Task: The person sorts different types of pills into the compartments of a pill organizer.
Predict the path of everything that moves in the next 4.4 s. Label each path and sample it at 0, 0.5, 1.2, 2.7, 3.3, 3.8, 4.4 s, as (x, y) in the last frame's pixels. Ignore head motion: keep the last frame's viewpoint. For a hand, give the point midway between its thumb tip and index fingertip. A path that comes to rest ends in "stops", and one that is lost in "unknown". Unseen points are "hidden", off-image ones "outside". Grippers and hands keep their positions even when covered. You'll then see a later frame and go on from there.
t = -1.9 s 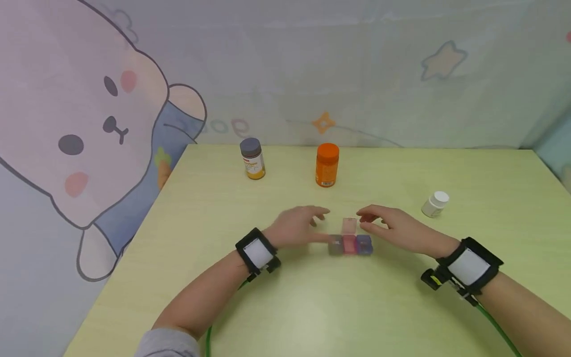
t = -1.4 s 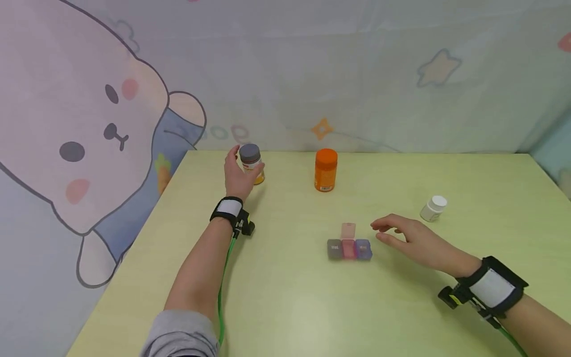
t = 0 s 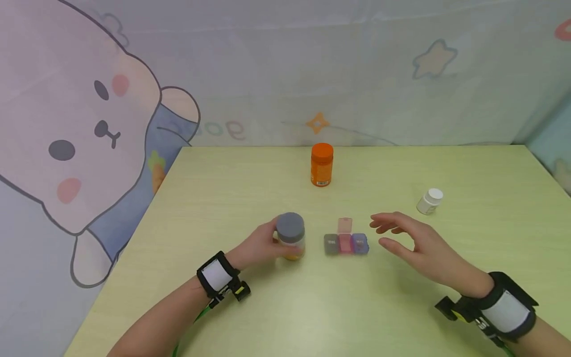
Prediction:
white and yellow pill bottle: (293, 245) (336, 275) (352, 281) (350, 281) (352, 280) (350, 279) (351, 270)
gray bottle cap: (290, 226) (336, 258) (354, 263) (354, 260) (354, 260) (352, 259) (385, 228)
left hand: (305, 231) (345, 261) (362, 266) stops
right hand: (377, 226) (352, 246) (348, 257) (350, 245) (367, 254) (348, 252) (381, 224)

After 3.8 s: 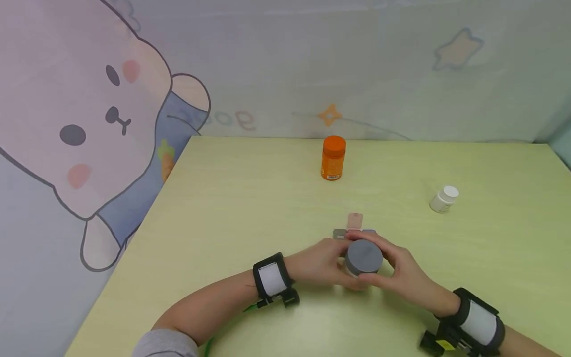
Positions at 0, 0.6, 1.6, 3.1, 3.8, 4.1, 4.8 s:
white and yellow pill bottle: (360, 276) (361, 266) (361, 270) (387, 234) (376, 233) (376, 232) (371, 231)
gray bottle cap: (364, 256) (399, 225) (425, 249) hidden (423, 258) stops
left hand: (367, 264) (368, 264) (359, 259) (346, 235) stops
right hand: (359, 248) (394, 222) (412, 242) (378, 232) (374, 227) stops

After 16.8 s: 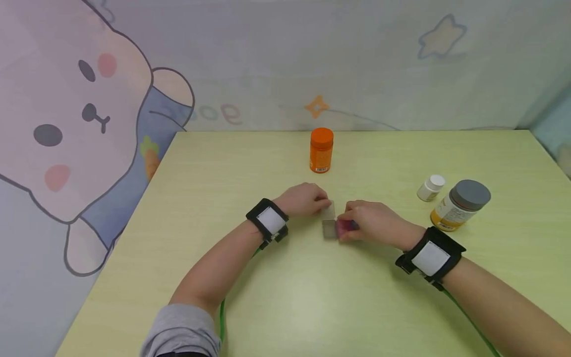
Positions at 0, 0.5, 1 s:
left hand: (332, 205) (333, 198) (318, 143)
right hand: (344, 228) (341, 224) (357, 212)

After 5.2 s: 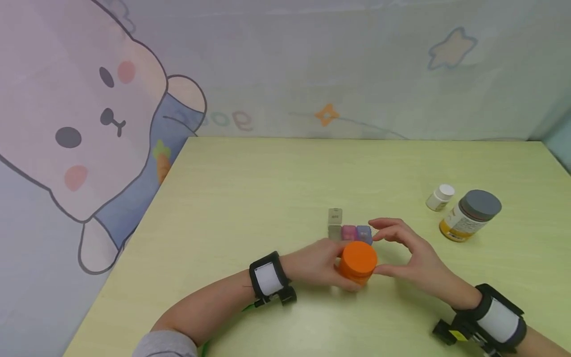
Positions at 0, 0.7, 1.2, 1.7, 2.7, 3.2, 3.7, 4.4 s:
three-compartment pill organizer: (349, 233) (349, 233) (349, 233) (349, 233) (349, 233) (349, 234) (346, 236) (337, 234)
orange pill bottle: (355, 278) (353, 277) (356, 267) (356, 267) (355, 270) (356, 269) (367, 226) (352, 229)
orange bottle cap: (360, 258) (359, 257) (378, 239) (404, 258) stops
left hand: (364, 268) (362, 268) (364, 266) (364, 267) (328, 232) (340, 231) stops
right hand: (375, 248) (354, 249) (377, 233) (393, 255) (371, 255) (353, 259) (361, 222) (351, 228)

